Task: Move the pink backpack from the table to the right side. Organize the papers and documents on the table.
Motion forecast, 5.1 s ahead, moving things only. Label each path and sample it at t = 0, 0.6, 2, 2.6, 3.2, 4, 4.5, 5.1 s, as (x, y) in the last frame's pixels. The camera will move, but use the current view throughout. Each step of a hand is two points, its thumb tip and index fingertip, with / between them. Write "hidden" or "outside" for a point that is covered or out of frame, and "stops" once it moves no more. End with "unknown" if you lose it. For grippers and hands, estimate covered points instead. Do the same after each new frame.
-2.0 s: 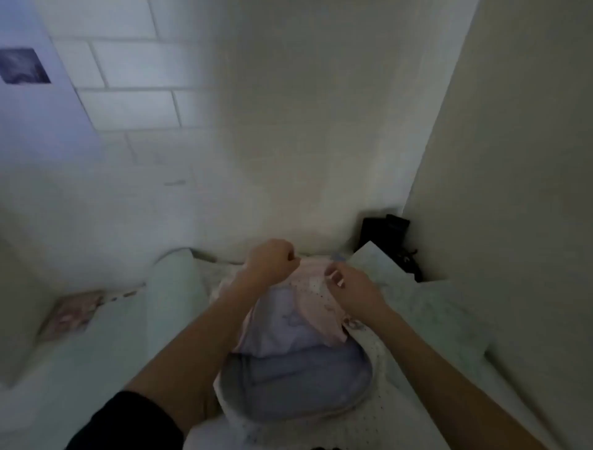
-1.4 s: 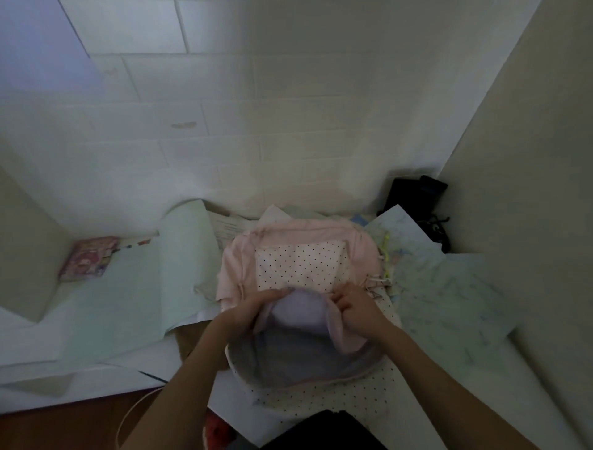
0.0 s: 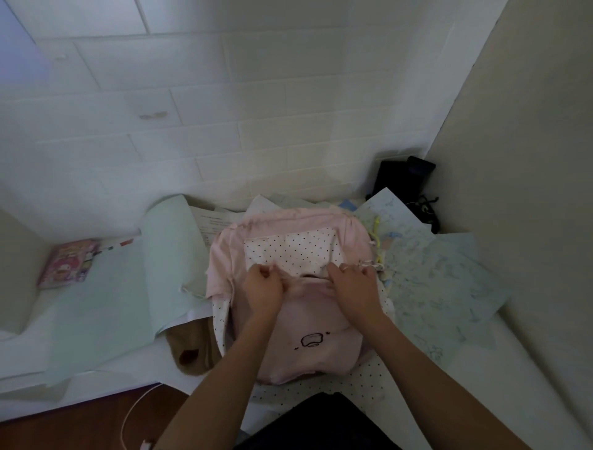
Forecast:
pink polka-dot backpack: (301, 302) (303, 301) (310, 304) (311, 296) (320, 292) (579, 315) (577, 371) (550, 372)
left hand: (271, 263)/(276, 274) (273, 269)/(260, 282) (301, 324)/(294, 279) (300, 282)/(306, 277) (321, 229)/(323, 227) (579, 245)/(582, 255) (530, 391)/(538, 336) (406, 283)/(415, 292)
right hand: (326, 282)/(331, 275) (318, 289)/(309, 253) (305, 288)/(307, 261) (358, 313)/(356, 272) (372, 344)/(393, 343) outside (539, 313)/(537, 276) (426, 290)/(414, 276)

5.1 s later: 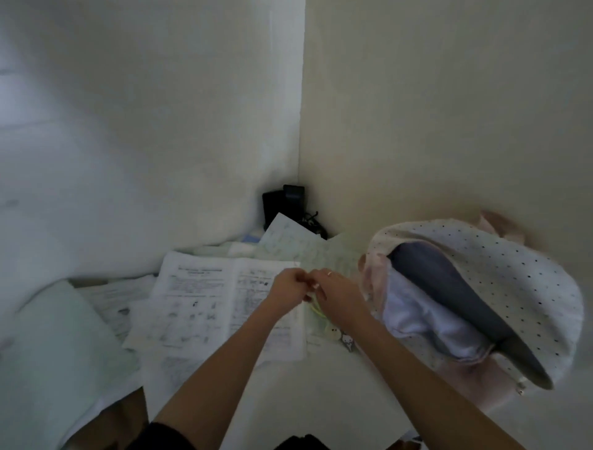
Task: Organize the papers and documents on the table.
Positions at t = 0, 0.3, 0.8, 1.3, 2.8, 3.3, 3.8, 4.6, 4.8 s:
white illustrated worksheet: (227, 306) (226, 304) (221, 300) (223, 302) (172, 313) (209, 318) (182, 360) stops
blank pale green sheet: (56, 362) (56, 362) (56, 362) (56, 362) (56, 362) (56, 362) outside (49, 292) (76, 314)
left hand: (305, 285)/(312, 290) (212, 336)/(207, 328) (188, 323)/(166, 299) (171, 321)/(153, 302) (176, 320)/(178, 317) (179, 327)/(174, 322) (94, 337)/(81, 342) (128, 307)/(132, 302) (129, 330)/(125, 322)
right hand: (319, 284)/(309, 277) (280, 334)/(290, 311) (266, 340)/(296, 321) (269, 346)/(309, 317) (204, 320)/(231, 292) (255, 304)/(258, 286) (152, 336)/(143, 324) (199, 322)/(180, 288) (202, 312)/(200, 297)

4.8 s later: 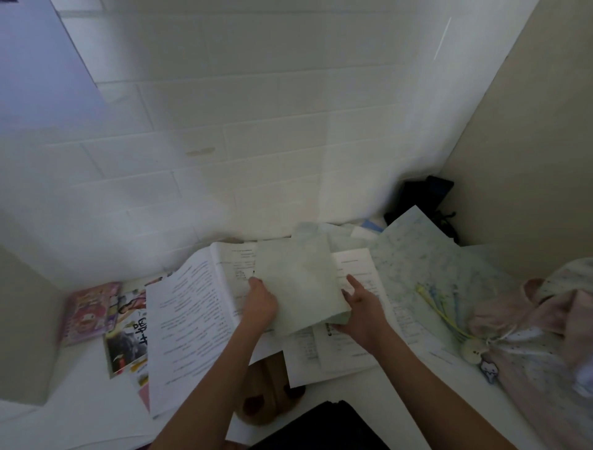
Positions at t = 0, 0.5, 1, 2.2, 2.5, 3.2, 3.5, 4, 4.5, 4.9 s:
white illustrated worksheet: (347, 351) (347, 351) (347, 296) hidden hidden (356, 359) (356, 359) hidden hidden hidden
blank pale green sheet: (298, 283) (350, 309) (387, 330) (443, 342) stops
white printed text sheet: (306, 357) (306, 357) (336, 304) (382, 267) (359, 259) (352, 231) (394, 282) (404, 318) (394, 357) (394, 357)
large white exam paper: (213, 315) (213, 315) (213, 315) (213, 315) (213, 315) (213, 315) (213, 315) (213, 315) (219, 301) (238, 287)
left hand: (266, 292)/(259, 283) (316, 308)/(304, 299) (294, 301)/(284, 280) (319, 238)/(322, 251) (307, 252)/(297, 268) (317, 250)/(317, 248) (334, 270)/(333, 280) (304, 300)/(306, 297) (201, 304)/(206, 297) (203, 295)/(194, 318)
right hand: (343, 295)/(338, 279) (383, 329)/(397, 310) (428, 330)/(433, 319) (316, 273)/(318, 256) (356, 263)/(345, 247) (309, 295)/(323, 254) (410, 303)/(408, 296) (391, 321)/(398, 291) (250, 332)/(235, 301) (280, 298)/(268, 270)

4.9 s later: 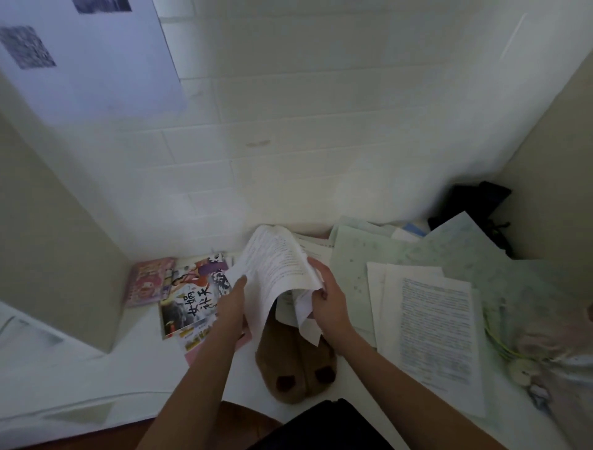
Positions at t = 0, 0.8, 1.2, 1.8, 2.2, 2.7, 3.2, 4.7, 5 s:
large white exam paper: (276, 274) (303, 263) (297, 271) (422, 309) (422, 329) (413, 337) (445, 296) (403, 419) (404, 410)
left hand: (246, 276)/(235, 298) (281, 276)/(262, 270) (275, 259)/(273, 258) (361, 290)/(358, 291) (351, 293)/(343, 289) (389, 305)/(371, 305) (417, 308)/(410, 286) (422, 350)/(442, 353) (413, 339)/(417, 336)
right hand: (317, 287)/(308, 259) (296, 306)/(298, 290) (308, 286)/(320, 256) (452, 329)/(458, 323) (439, 332)/(472, 303) (435, 335)/(434, 334) (457, 326)/(458, 302) (433, 380)/(448, 339) (432, 374)/(436, 352)

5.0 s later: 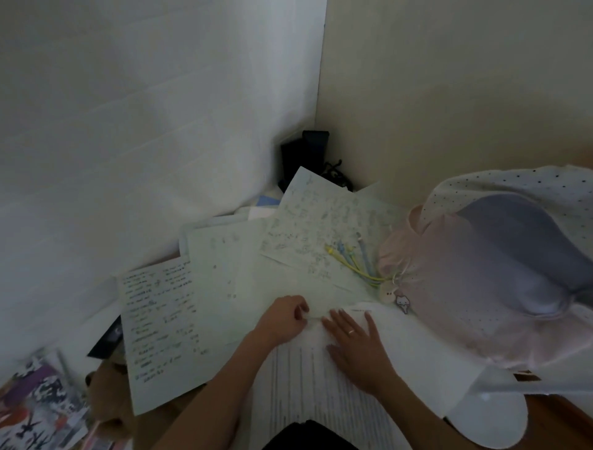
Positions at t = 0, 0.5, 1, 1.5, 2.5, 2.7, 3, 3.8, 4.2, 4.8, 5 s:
large white exam paper: (320, 385) (320, 373) stops
scribbled pale green sheet: (324, 227) (317, 201) (327, 202) (231, 219) (310, 254) (331, 273) (319, 271) (329, 267) (329, 267) hidden hidden
faintly marked pale green sheet: (246, 274) (246, 274) (246, 274) (246, 274) (246, 274) (254, 275) (241, 258) (234, 242) (235, 210) (324, 270) (319, 267)
white worksheet with diagrams: hidden hidden hidden hidden hidden hidden hidden (264, 234) (264, 234) (260, 254) (262, 252)
left hand: (302, 319)/(305, 312) (284, 241)/(254, 228) (291, 224)/(294, 223) (212, 233)/(231, 228) (224, 286)/(203, 277) (219, 296)/(188, 296) (206, 271)/(205, 271) (213, 241)/(224, 246) (237, 237)/(254, 231) (245, 283)/(228, 275) (252, 277)/(244, 278)
right hand: (327, 344)/(325, 318) (300, 274)/(320, 240) (305, 249)/(300, 232) (245, 251)/(244, 238) (329, 260)/(331, 251) (360, 284)/(374, 270) (339, 276)/(361, 242) (247, 279)/(253, 265) (224, 262)/(230, 243) (345, 277)/(385, 266) (331, 272)/(355, 244)

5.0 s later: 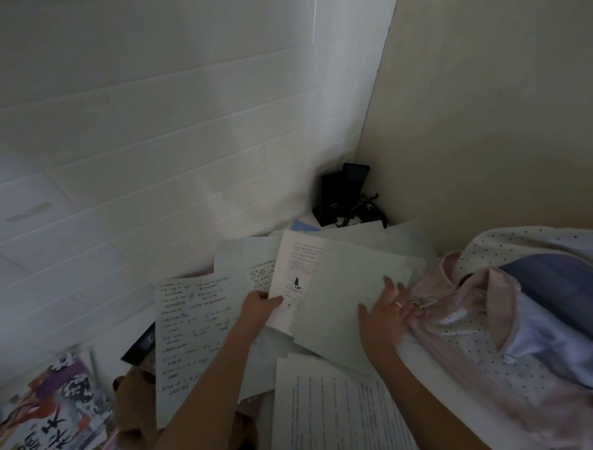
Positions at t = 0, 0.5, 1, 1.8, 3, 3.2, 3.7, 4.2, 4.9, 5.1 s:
faintly marked pale green sheet: (350, 299) (350, 295) (350, 295) hidden (380, 274) (336, 237) hidden hidden hidden hidden
white worksheet with diagrams: (296, 276) (290, 252) (262, 268) (344, 314) (346, 311) (359, 304) (353, 367) (353, 428) (330, 410) (330, 410)
pale green sheet of handwritten notes: (218, 334) (218, 334) (218, 334) (218, 334) (218, 334) (218, 334) (218, 334) (218, 334) (245, 335) (254, 331)
left hand: (281, 299)/(271, 299) (277, 241)/(282, 257) (262, 269)/(258, 268) (298, 300)/(290, 294) (312, 322)/(308, 305) (304, 294)/(300, 287) (326, 308)/(331, 296) (312, 370)/(327, 350) (202, 345)/(162, 325) (191, 324)/(166, 302)
right hand: (361, 305)/(388, 279) (287, 288)/(290, 272) (306, 290)/(324, 271) (372, 315)/(391, 309) (357, 323)/(366, 302) (389, 301)/(390, 281) (393, 322)/(414, 310) (392, 408)/(416, 403) (332, 337)/(356, 322) (324, 320)/(334, 311)

